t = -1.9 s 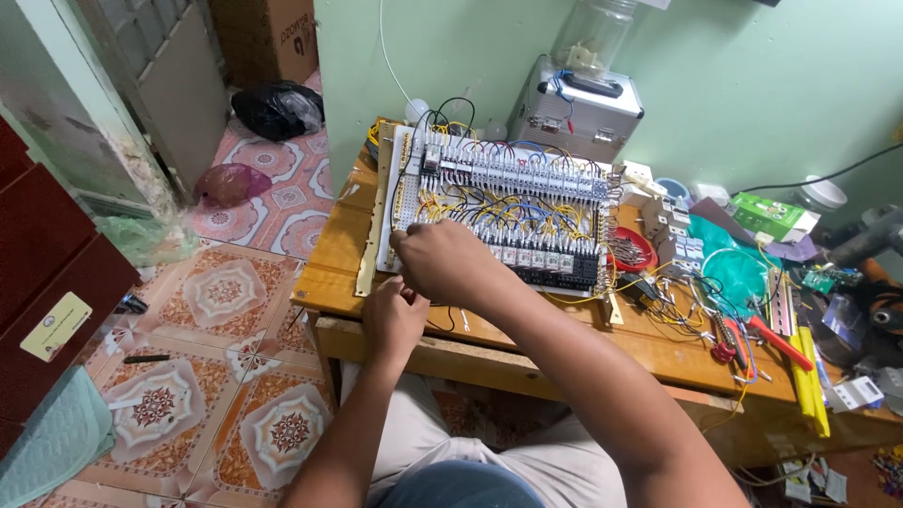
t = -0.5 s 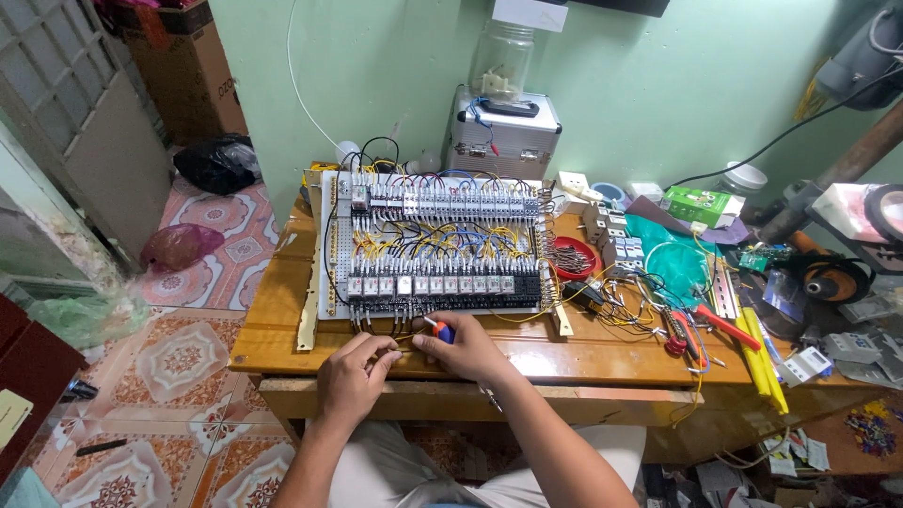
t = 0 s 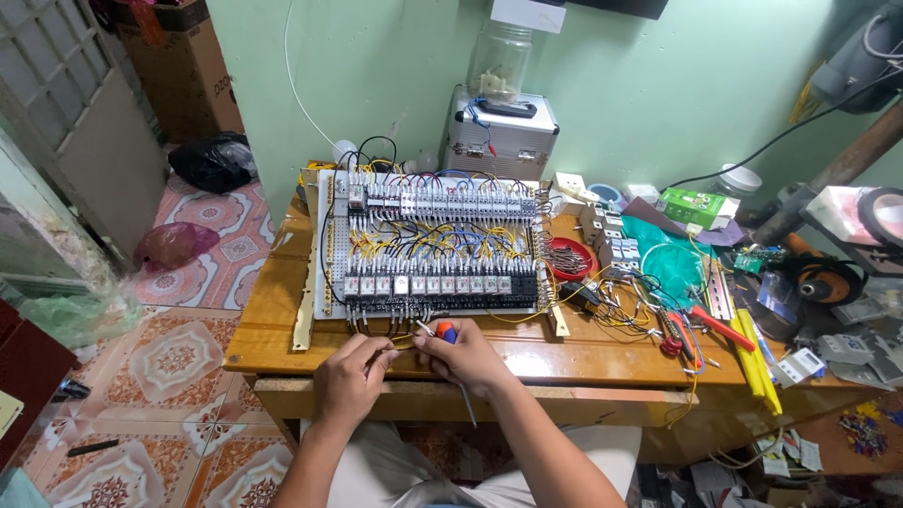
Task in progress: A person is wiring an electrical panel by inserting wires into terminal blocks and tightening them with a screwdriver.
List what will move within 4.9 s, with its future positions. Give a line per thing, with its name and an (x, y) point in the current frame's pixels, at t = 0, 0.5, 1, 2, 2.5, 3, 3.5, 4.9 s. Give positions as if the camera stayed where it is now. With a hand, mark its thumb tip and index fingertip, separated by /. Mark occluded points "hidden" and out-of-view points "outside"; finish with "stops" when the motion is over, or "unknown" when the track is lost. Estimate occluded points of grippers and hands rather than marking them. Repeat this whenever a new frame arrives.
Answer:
orange and blue screwdriver: (453, 356) (462, 364) (492, 368) (500, 356) stops
black wire with white end sleeves: (397, 346) (407, 343) (428, 343) (426, 336) (404, 345) stops
left hand: (394, 352)/(391, 347) (400, 346)/(395, 347) (400, 348)/(391, 351) (419, 350)/(410, 340) (463, 347)/(459, 338) stops
right hand: (414, 338)/(423, 349) (432, 333)/(438, 339) (461, 328)/(468, 341) (463, 336)/(471, 343) (465, 333)/(473, 341) (467, 331)/(469, 336) (469, 332)/(469, 333) (465, 328)/(468, 327)

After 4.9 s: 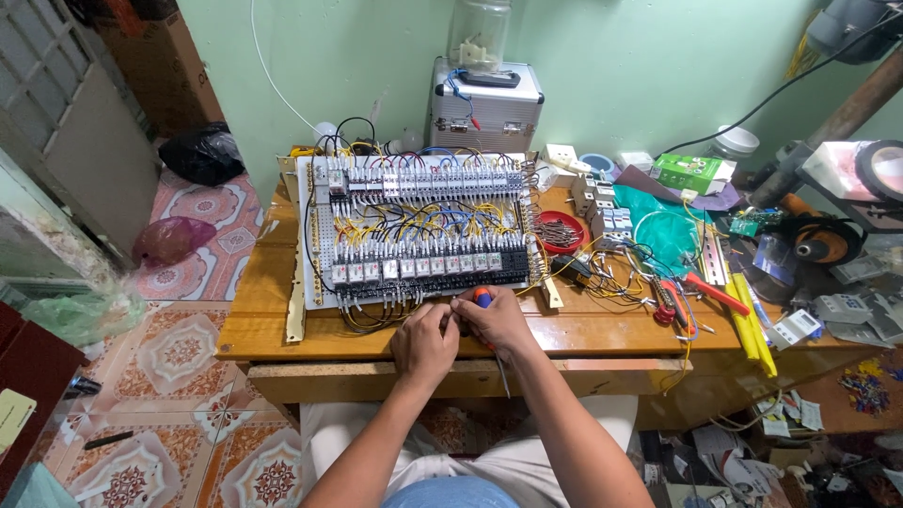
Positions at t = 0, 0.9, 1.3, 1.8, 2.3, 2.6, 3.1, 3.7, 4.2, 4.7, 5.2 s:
orange and blue screwdriver: (491, 332) (524, 329) (543, 295) (488, 284) (482, 282) (469, 288) (456, 289) hidden hidden (460, 278) (462, 278)
right hand: (454, 306)/(458, 305) (501, 300)/(491, 295) (527, 298)/(522, 283) (488, 287)/(489, 271) (474, 289)/(474, 272) (460, 298)/(459, 285) (446, 295)/(456, 286) (449, 289)/(452, 282) (459, 290)/(456, 282) (459, 287)/(455, 273) (462, 288)/(458, 274)

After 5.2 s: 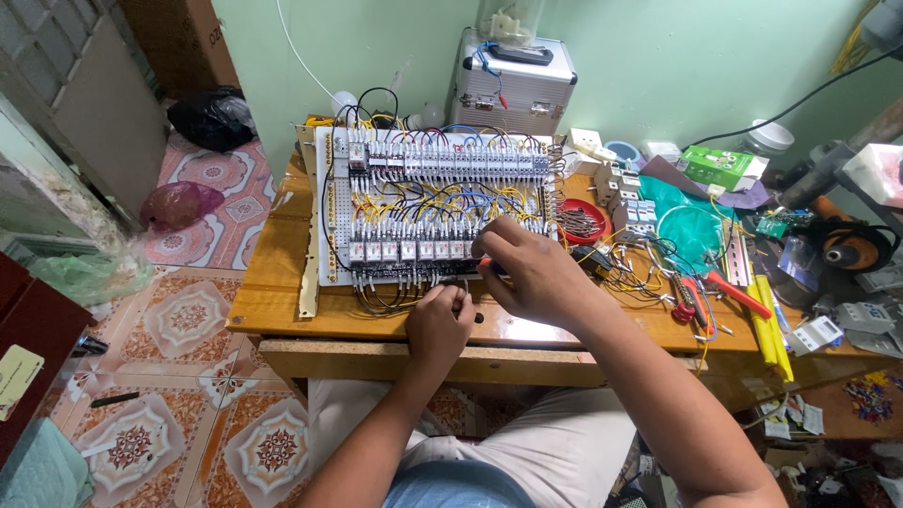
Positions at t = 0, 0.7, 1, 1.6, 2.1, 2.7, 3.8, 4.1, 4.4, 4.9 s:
orange and blue screwdriver: (487, 262) (486, 263) (483, 264) (481, 269) (478, 269) (475, 267) (481, 316) (486, 312) (488, 314) (566, 323)
black wire with white end sleeves: (399, 310) (399, 311) (398, 312) (400, 310) (403, 310) (400, 310) (420, 304) stops
left hand: (467, 301)/(464, 304) (465, 297)/(463, 303) (464, 297)/(463, 303) (464, 294)/(463, 297) (465, 294)/(463, 297) (465, 295)/(461, 295) (402, 313)/(401, 309) (404, 305)/(400, 305) stops
right hand: (486, 273)/(484, 258) (479, 270)/(481, 260) (478, 273)/(479, 262) (484, 281)/(480, 262) (480, 291)/(480, 266) (471, 276)/(486, 262) (457, 317)/(456, 305) (460, 308)/(461, 301) (466, 309)/(466, 302) (538, 320)/(533, 308)

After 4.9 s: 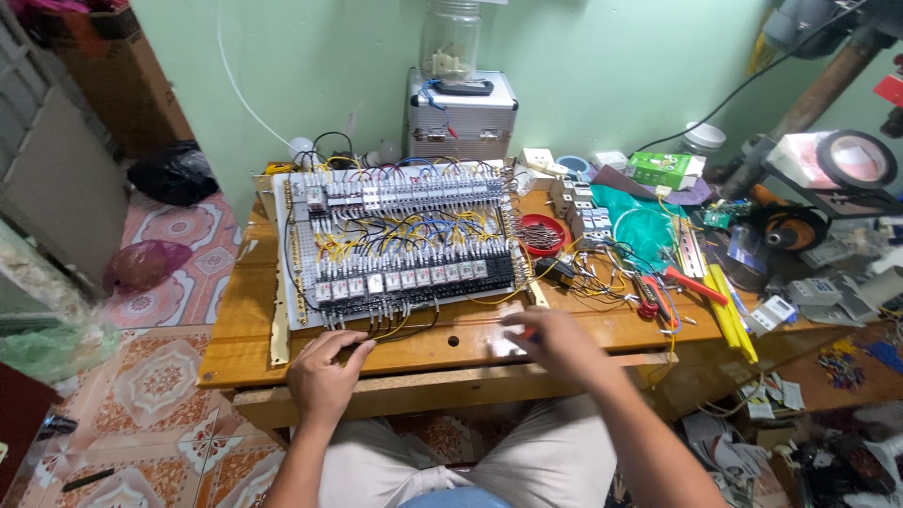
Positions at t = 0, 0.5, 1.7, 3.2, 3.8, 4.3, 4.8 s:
orange and blue screwdriver: (533, 336) (686, 334) (634, 292) (517, 380) (501, 373) (492, 372) (481, 373)
black wire with white end sleeves: hidden hidden hidden (437, 395) (419, 391) (387, 395) (410, 396)
left hand: (370, 341)/(364, 338) (368, 341)/(364, 339) (368, 338)/(364, 338) (458, 393)/(467, 402) (445, 384)/(444, 383) (442, 387)/(436, 379) (438, 387)/(439, 387)
right hand: (506, 337)/(501, 325) (660, 333)/(658, 328) (626, 298)/(618, 293) (472, 371)/(469, 363) (459, 370)/(459, 368) (452, 367)/(453, 371) (444, 371)/(448, 377)

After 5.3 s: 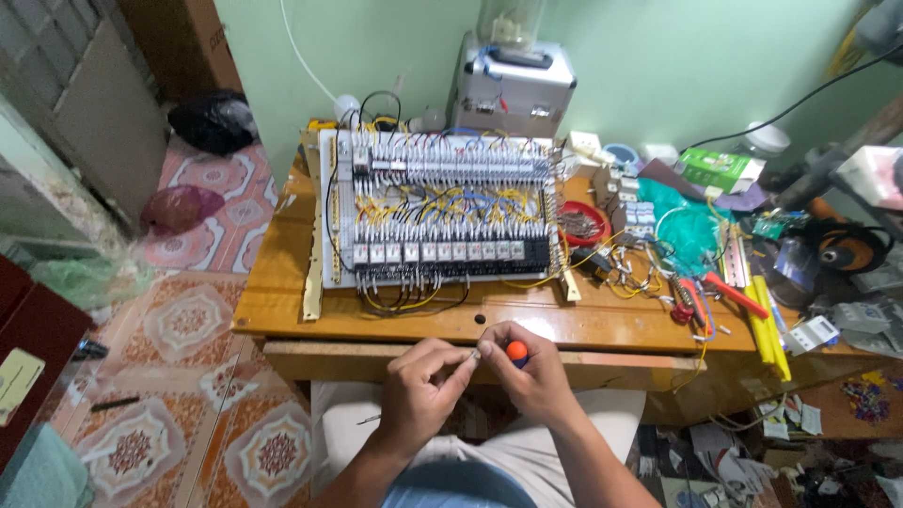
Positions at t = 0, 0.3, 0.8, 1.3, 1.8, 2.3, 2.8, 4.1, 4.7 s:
orange and blue screwdriver: (516, 354) (513, 359) (517, 358) (538, 361) (514, 330) (404, 274) (383, 289) hidden hidden
black wire with white end sleeves: (416, 392) (418, 395) (441, 378) (390, 334) (352, 310) (365, 319) (369, 324) (368, 331) (368, 334)
left hand: (473, 359)/(472, 359) (474, 362)/(474, 358) (475, 368)/(475, 360) (416, 326)/(411, 318) (374, 296)/(365, 290) (378, 306)/(375, 298) (379, 303)/(374, 297) (380, 308)/(378, 302) (375, 311)/(371, 313)
right hand: (482, 345)/(487, 354) (481, 348)/(485, 357) (484, 348)/(487, 356) (541, 377)/(512, 355) (496, 349)/(488, 318) (393, 283)/(393, 269) (372, 298)/(363, 290) (348, 279)/(353, 263) (346, 282)/(342, 257)

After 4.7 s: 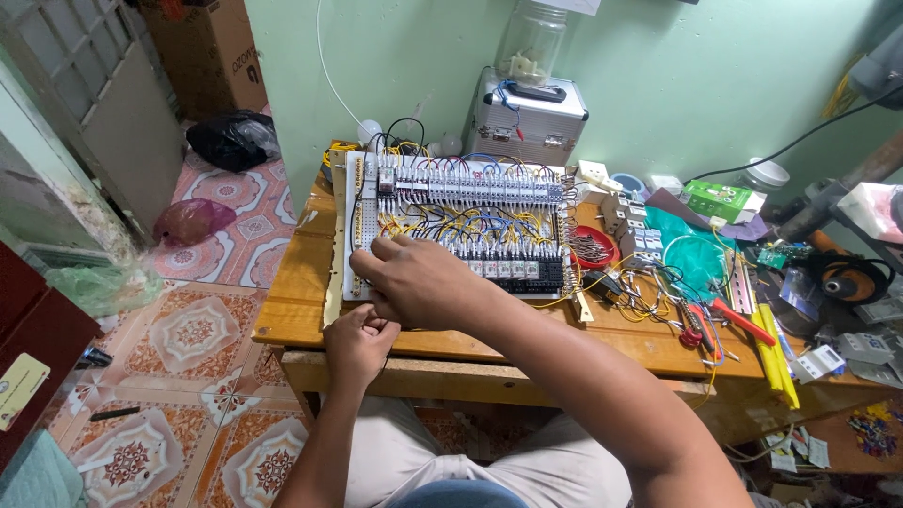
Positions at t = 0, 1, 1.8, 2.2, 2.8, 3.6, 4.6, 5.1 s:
right hand: (372, 294)/(369, 270) (378, 284)/(377, 267) (391, 289)/(373, 273) (381, 291)/(370, 267) (375, 290)/(369, 267) (379, 291)/(371, 271) (370, 288)/(372, 278) (389, 301)/(377, 280)

